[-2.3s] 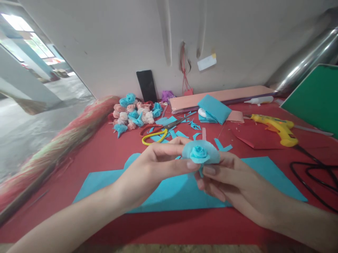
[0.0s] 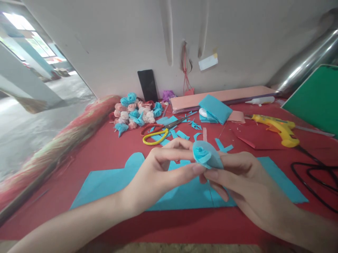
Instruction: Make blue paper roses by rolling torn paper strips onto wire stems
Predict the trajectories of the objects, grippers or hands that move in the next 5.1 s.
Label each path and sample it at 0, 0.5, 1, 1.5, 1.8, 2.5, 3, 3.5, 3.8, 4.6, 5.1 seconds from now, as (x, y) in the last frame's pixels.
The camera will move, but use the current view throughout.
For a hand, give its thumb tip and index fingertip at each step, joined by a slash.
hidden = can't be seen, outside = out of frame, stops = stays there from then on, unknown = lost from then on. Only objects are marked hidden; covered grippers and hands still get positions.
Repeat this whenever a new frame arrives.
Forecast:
blue paper rose on wire stem: (204, 155) (200, 160) (196, 162) (197, 165) (201, 164) (205, 188) (210, 190) (204, 160) (200, 156) (198, 159) (194, 162)
left hand: (206, 165)/(213, 170) (184, 158)/(202, 172) (187, 164)/(184, 170) (179, 163)/(186, 180) (183, 169)/(186, 168) (196, 170)/(195, 181) (194, 167)/(197, 173) (193, 161)/(190, 150) (191, 160)/(189, 149) (186, 154)/(188, 145) (194, 170)/(194, 151)
right hand: (198, 169)/(208, 190) (197, 177)/(204, 194) (194, 179)/(197, 189) (195, 180)/(194, 186) (198, 180)/(198, 185) (195, 179)/(183, 183) (198, 179)/(192, 180) (196, 171)/(199, 183) (196, 171)/(195, 174) (196, 175)/(196, 177) (188, 179)/(187, 174)

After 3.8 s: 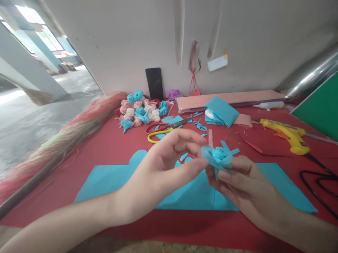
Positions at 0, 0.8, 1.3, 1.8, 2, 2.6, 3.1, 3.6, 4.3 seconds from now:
blue paper rose on wire stem: (218, 157) (217, 159) (211, 162) (212, 162) (213, 163) (213, 165) (213, 165) (219, 172) (220, 154)
left hand: (209, 160)/(207, 148) (206, 153)/(205, 144) (210, 171)/(210, 151) (210, 163)/(211, 151) (209, 162)/(213, 152) (211, 167)/(218, 166) (205, 164)/(215, 172) (211, 166)/(227, 176) (214, 162)/(216, 163)
right hand: (212, 171)/(211, 174) (214, 175)/(213, 178) (205, 180)/(203, 174) (204, 178)/(204, 172) (206, 180)/(204, 172) (199, 176)/(194, 172) (203, 179)/(198, 171) (204, 180)/(202, 194) (211, 168)/(219, 189)

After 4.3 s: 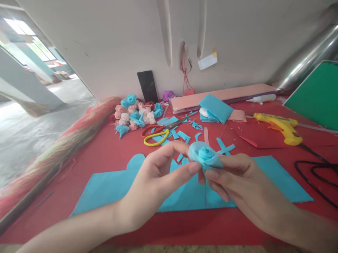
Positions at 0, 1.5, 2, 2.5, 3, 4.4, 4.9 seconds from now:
blue paper rose on wire stem: (205, 155) (199, 168) (195, 183) (187, 181) (186, 180) (185, 176) (186, 174)
left hand: (199, 163)/(200, 164) (207, 176)/(198, 169) (191, 189)/(212, 187) (185, 188)/(203, 191) (184, 190)/(202, 188) (190, 182)/(196, 181) (188, 178)/(195, 177)
right hand: (198, 169)/(206, 189) (211, 168)/(213, 193) (216, 182)/(212, 202) (210, 183)/(208, 203) (206, 187)/(202, 198) (206, 181)/(200, 194) (205, 178)/(200, 190)

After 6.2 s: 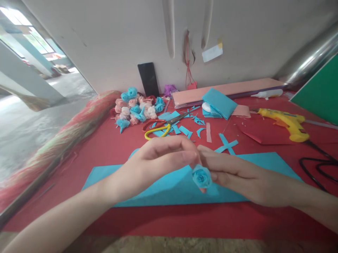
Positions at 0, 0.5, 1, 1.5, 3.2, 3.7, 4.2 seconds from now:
blue paper rose on wire stem: (201, 177) (204, 198) (204, 208) (210, 210) (209, 229) (205, 226) (207, 227)
left hand: (198, 152)/(201, 171) (210, 182)/(198, 191) (212, 190)/(199, 197) (213, 203)/(206, 209) (217, 219)/(209, 220) (215, 230)/(208, 221) (212, 210)/(214, 216)
right hand: (201, 175)/(196, 198) (201, 184)/(205, 205) (201, 188)/(205, 211) (203, 190)/(207, 213) (209, 215)/(220, 245) unknown

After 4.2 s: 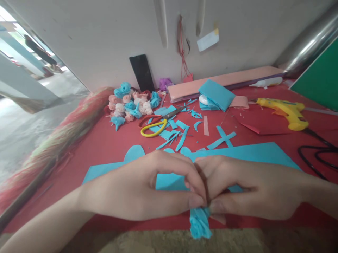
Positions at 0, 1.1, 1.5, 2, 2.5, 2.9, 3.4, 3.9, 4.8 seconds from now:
blue paper rose on wire stem: (200, 223) (200, 222) (201, 225) (201, 204) (200, 205) (201, 206) (201, 205) (199, 209) (199, 154)
left hand: (203, 205)/(206, 212) (207, 213)/(203, 216) (211, 213)/(207, 222) (193, 185)/(199, 197) (192, 189)/(195, 200) (195, 195)/(196, 202) (198, 189)/(204, 210) (201, 195)/(210, 208) (191, 162)/(196, 140)

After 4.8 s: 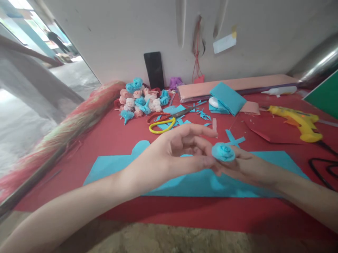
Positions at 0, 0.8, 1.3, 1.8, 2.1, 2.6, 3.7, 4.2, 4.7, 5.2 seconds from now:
blue paper rose on wire stem: (223, 153) (227, 171) (219, 162) (233, 139) (236, 139) (222, 148) (221, 156) (251, 125) (209, 139) (210, 139)
left hand: (217, 159)/(223, 139) (208, 148)/(212, 150) unknown
right hand: (217, 158)/(211, 174) (216, 162)/(209, 176) (212, 156)/(200, 164) (215, 144)/(209, 160) (221, 149)/(218, 176) (216, 158)/(220, 190) (223, 166)/(214, 178) (229, 138)/(224, 154) (206, 146)/(201, 161) (207, 147)/(202, 161)

